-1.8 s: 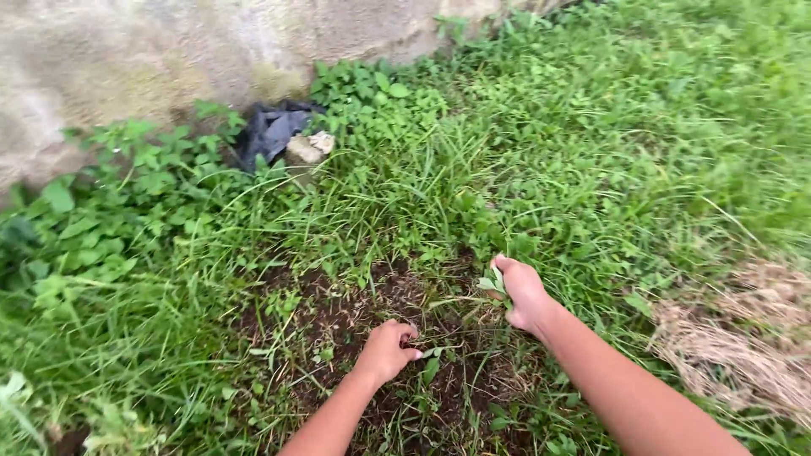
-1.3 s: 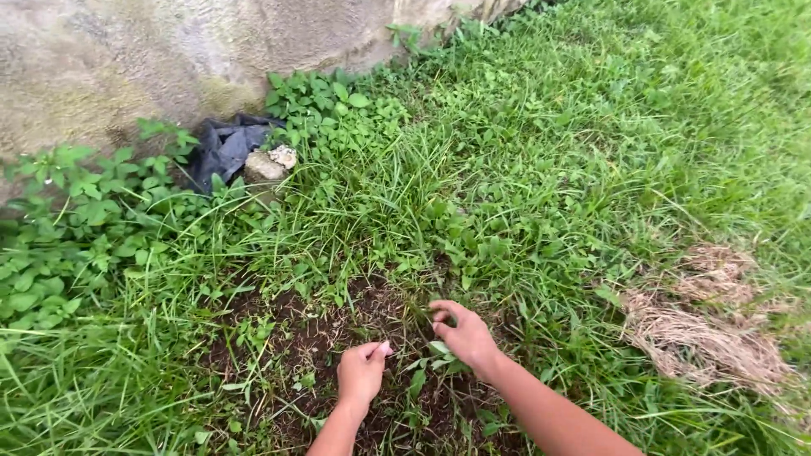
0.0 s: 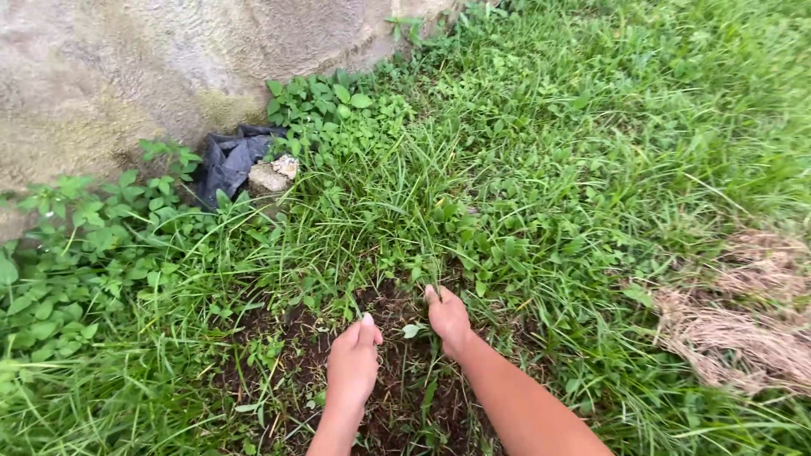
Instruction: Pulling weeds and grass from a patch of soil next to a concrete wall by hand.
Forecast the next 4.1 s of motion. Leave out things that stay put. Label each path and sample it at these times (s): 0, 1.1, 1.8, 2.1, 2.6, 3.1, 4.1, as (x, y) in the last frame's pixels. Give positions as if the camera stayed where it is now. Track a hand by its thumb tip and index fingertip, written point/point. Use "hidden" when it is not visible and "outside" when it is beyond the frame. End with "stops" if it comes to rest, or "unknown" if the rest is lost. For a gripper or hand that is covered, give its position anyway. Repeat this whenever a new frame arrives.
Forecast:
weed clump with soil-covered roots: (421, 328) (524, 335) (525, 396) (532, 392) (453, 395) outside hidden
left hand: (369, 319)/(379, 347) (486, 309)/(467, 293) (447, 321)/(454, 317) (451, 344)/(453, 334) (431, 342)/(439, 352) outside (521, 314)/(519, 302)
right hand: (426, 289)/(428, 288) (502, 333)/(502, 361) (530, 375)/(541, 403) (552, 359)/(545, 372) (431, 353)/(444, 381) (101, 444)/(133, 435) (601, 370)/(586, 344)

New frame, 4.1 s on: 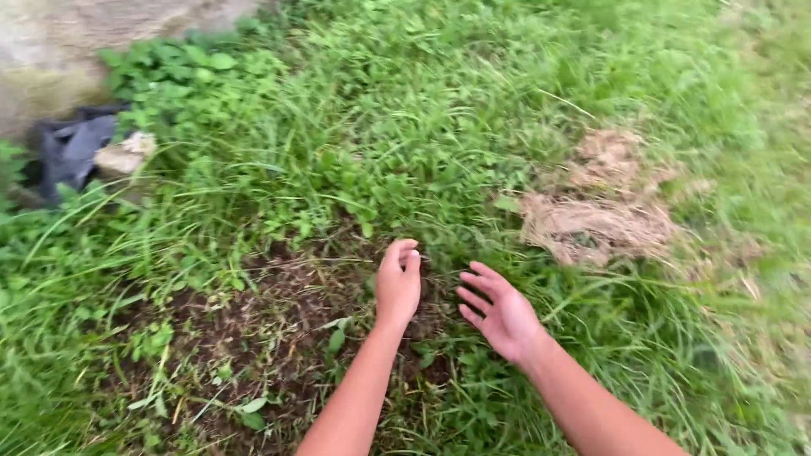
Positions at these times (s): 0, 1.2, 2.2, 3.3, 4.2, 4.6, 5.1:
bunch of broad-leaved weeds and grass: hidden (425, 288) (400, 302) (376, 282) (358, 297) (320, 284) (330, 291)
left hand: (415, 252)/(414, 243) (406, 267)/(412, 272) (390, 268)/(402, 280) (355, 257)/(370, 277) (353, 268)/(369, 275) (324, 284)/(335, 277) (329, 281)/(340, 273)
right hand: (483, 279)/(473, 263) (473, 287)/(463, 291) (425, 260)/(424, 264) (397, 248)/(410, 227) (366, 290)/(371, 295) (390, 248)/(414, 221) (390, 234)/(387, 246)

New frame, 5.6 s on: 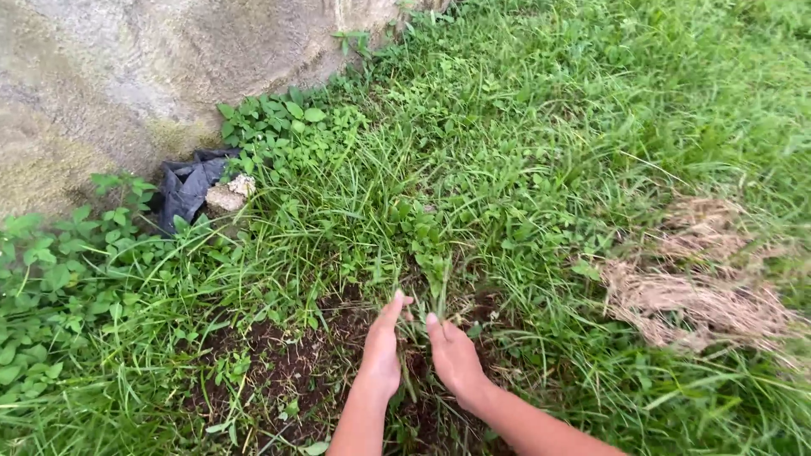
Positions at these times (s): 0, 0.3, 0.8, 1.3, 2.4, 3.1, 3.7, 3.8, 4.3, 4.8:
bunch of broad-leaved weeds and grass: (405, 329) (400, 331) (380, 324) (372, 331) (335, 353) (356, 338) (354, 324) (361, 316) (371, 311) (372, 308)
left hand: (399, 297)/(412, 301) (400, 312)/(384, 314) (386, 320)/(391, 317) (374, 325)/(384, 324) (350, 351)/(348, 348) (347, 324)/(362, 329) (364, 319)/(354, 317) (370, 311)/(366, 308) (382, 306)/(379, 303) (389, 311)/(377, 290)
right hand: (431, 322)/(432, 341) (413, 342)/(399, 325) (437, 287)/(435, 279) (467, 287)/(459, 298) (444, 365)/(416, 335) (383, 319)/(375, 316) (452, 305)/(457, 279) (443, 298)/(456, 263) (428, 251)/(428, 255) (442, 270)/(434, 279)

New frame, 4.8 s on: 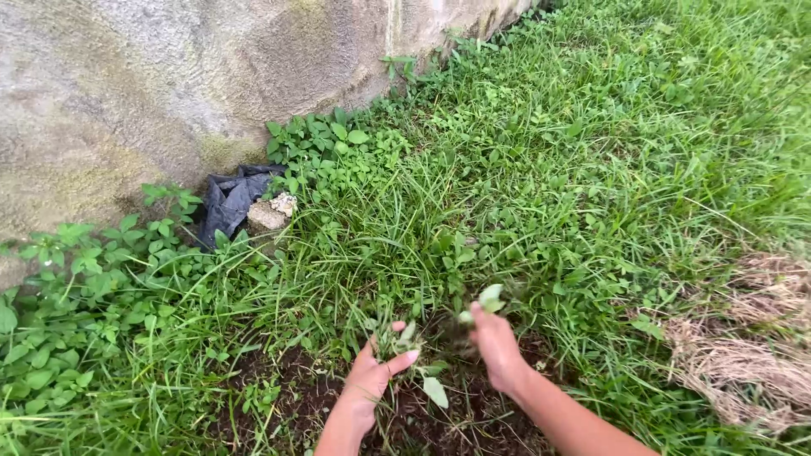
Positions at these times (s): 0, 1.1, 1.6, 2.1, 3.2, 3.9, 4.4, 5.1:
bunch of broad-leaved weeds and grass: (398, 348) (368, 338) (382, 343) (371, 336) (374, 342) (274, 339) outside outside
left hand: (417, 355)/(403, 328) (370, 337)/(364, 345) (400, 359)/(386, 342) (364, 344)/(346, 352) (370, 342)/(362, 347) (216, 378)/(221, 370) outside (359, 256)/(365, 246)
right hand: (475, 309)/(463, 316) (446, 270)/(442, 276) (387, 332)/(374, 328) (412, 326)/(445, 263) (475, 266)/(464, 265) (307, 306)/(301, 310) (108, 368)/(120, 377) (451, 227)/(437, 225)

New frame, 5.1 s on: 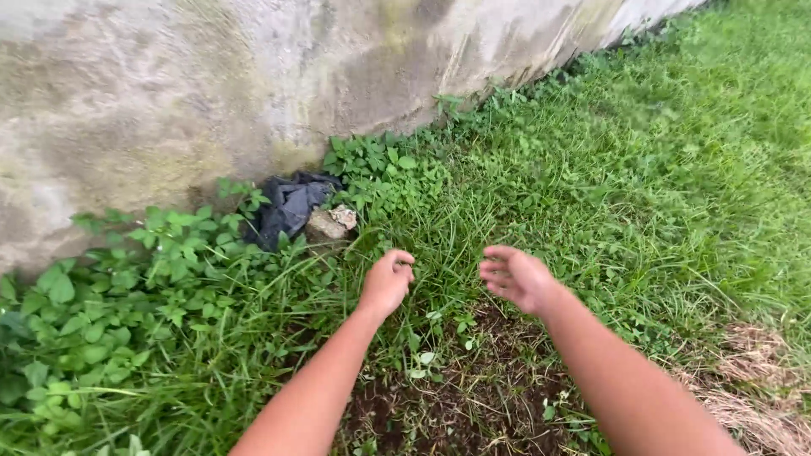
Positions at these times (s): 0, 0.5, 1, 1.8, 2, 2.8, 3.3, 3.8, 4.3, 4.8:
tuft of grass with roots and small leaves: hidden (456, 289) (459, 282) (444, 287) (454, 291) (437, 290) (448, 293) (459, 285) (444, 296) (432, 293)
left hand: (407, 270)/(412, 261) (405, 294)/(408, 288) (403, 297)/(410, 287) (393, 306)/(399, 296) (387, 306)/(393, 298) (362, 332)/(367, 324) (356, 330)/(360, 321) (398, 329)/(384, 304) (373, 313)/(382, 319) (370, 319)/(382, 332)
right hand: (499, 255)/(484, 251) (447, 294)/(455, 282) (468, 270)/(454, 277) (434, 286)/(433, 287) (457, 278)/(448, 292) (428, 303)/(430, 278) (452, 291)/(440, 298) (461, 266)/(455, 283) (443, 289)/(436, 299) (425, 303)/(438, 310)

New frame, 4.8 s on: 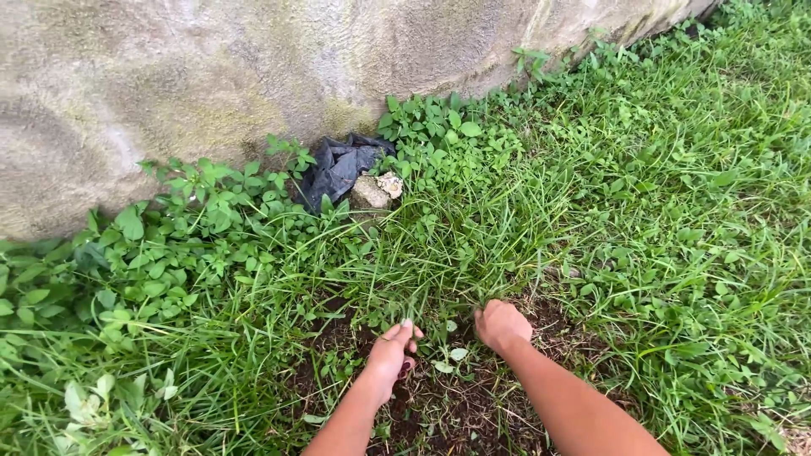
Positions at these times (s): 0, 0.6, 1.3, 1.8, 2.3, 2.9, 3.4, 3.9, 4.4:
tuft of grass with roots and small leaves: (488, 301) (483, 303) (487, 280) (500, 303) (497, 302) (497, 305) (477, 285) outside hidden
tuft of long green grass: (407, 317) (409, 301) (427, 284) (449, 271) (449, 267) (397, 291) (303, 267) (60, 361) hidden
left hand: (408, 322)/(419, 339) (411, 309)/(413, 299) (433, 295)/(436, 289) (457, 279)/(447, 263) (456, 271)/(445, 277) (392, 313)/(398, 324) (296, 263)/(293, 282) (57, 358)/(73, 331) (213, 278)/(230, 278)
right hand: (476, 311)/(492, 321) (471, 316)/(473, 316) (485, 279)/(482, 287) (509, 284)/(505, 294) (504, 281)/(499, 292) (501, 289)/(495, 300) (476, 268)/(475, 281) outside/(17, 438) (316, 329)/(311, 321)

